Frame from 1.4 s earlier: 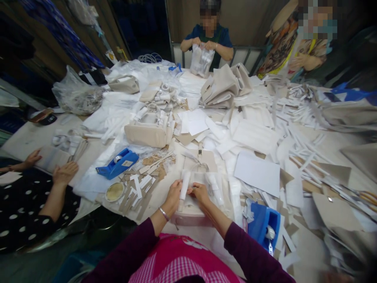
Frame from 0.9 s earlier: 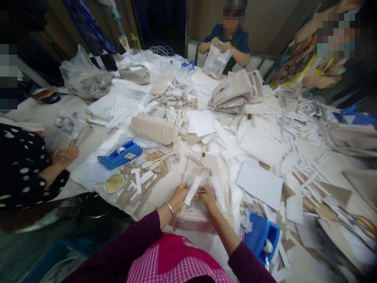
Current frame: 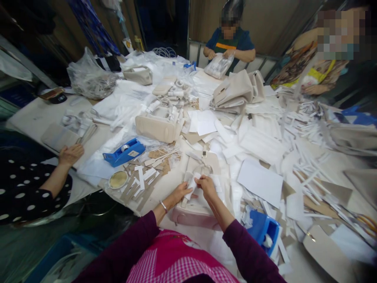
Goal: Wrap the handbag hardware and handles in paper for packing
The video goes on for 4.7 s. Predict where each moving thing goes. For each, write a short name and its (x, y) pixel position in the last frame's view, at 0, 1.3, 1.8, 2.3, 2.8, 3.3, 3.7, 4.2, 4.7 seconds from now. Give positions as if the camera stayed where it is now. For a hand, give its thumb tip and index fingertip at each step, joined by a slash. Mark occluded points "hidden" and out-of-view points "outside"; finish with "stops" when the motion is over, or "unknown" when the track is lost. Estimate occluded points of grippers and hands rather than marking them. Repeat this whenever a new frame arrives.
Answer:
thin cardboard strip: hidden hidden (129, 174) (165, 168) (199, 193) (193, 189) (194, 185) (186, 181) (186, 182)
right hand: (195, 179)/(198, 181) (162, 175)/(159, 177) (135, 177)/(134, 178) (172, 172)/(174, 174) (208, 196)/(211, 197) (195, 187)/(197, 190) (200, 187)/(198, 186) (192, 182)/(189, 184) (190, 184)/(186, 181)

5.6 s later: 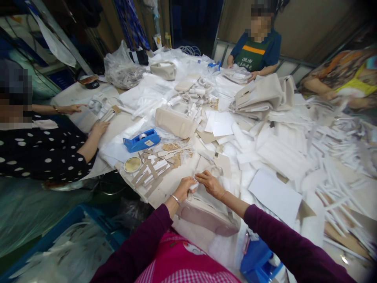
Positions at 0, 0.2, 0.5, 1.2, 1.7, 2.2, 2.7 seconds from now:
white handle wrapping paper: (194, 186) (194, 186) (202, 180) (208, 182) (206, 182) (204, 178) (202, 178)
piece of clear tape: hidden hidden hidden hidden outside (217, 200) (200, 183)
left hand: (197, 182)/(195, 182) (197, 181)/(195, 183) (202, 181)/(199, 182) (208, 186)/(204, 184) (207, 185)/(201, 178) (201, 183)/(199, 177) (201, 183)/(201, 180)
right hand: (202, 182)/(193, 179) (202, 181)/(193, 178) (226, 185)/(224, 177) outside outside (217, 205)/(218, 209) (203, 185)/(206, 186)

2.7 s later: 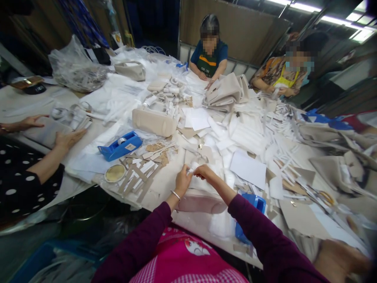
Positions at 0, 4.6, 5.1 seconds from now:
left hand: (192, 173)/(191, 170) (183, 170)/(184, 170) (176, 172)/(177, 169)
right hand: (194, 174)/(197, 174) (223, 181)/(221, 178) (196, 164)/(184, 159)

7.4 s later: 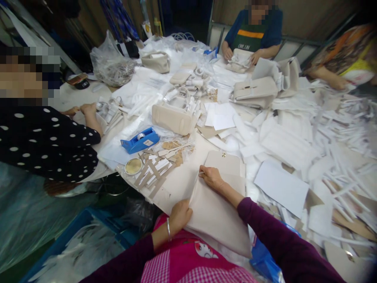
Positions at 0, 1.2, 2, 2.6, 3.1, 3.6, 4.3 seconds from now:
beige handbag with open flap: (219, 203) (218, 195) (222, 193) (221, 198) stops
white tissue paper sheet: (282, 189) (282, 189) (282, 189) (282, 189) (282, 189) (282, 189) (281, 178)
left hand: (187, 208)/(191, 204) (207, 170)/(206, 165) (210, 172)/(214, 170) unknown

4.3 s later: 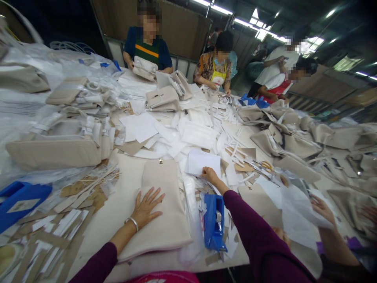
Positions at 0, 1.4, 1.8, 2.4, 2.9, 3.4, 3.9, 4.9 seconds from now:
white tissue paper sheet: (203, 164) (159, 191) (158, 195) (156, 200) (156, 200) (157, 201) (161, 201) (167, 206)
right hand: (203, 174)/(204, 175) (160, 203)/(159, 205) (157, 211)/(155, 212) (154, 203)/(152, 200) (155, 203)/(155, 188) (154, 204)/(153, 189) (154, 203)/(153, 188) (160, 192)/(169, 181)

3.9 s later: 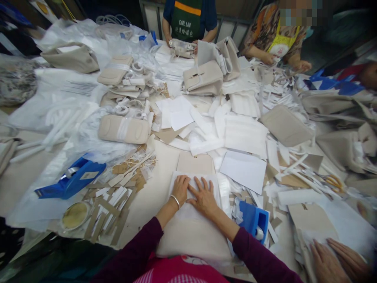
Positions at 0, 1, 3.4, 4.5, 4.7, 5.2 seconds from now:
small cardboard piece: hidden hidden (287, 169) (194, 180) (198, 161) (192, 152)
left hand: (187, 186)/(192, 181) (193, 183)/(187, 179) (196, 193)/(199, 181) (195, 195)/(194, 182) stops
right hand: (188, 199)/(188, 184) (195, 189)/(204, 179) (279, 160)/(284, 156) (194, 185)/(195, 183) (201, 170)/(198, 166) (193, 160)/(197, 158)

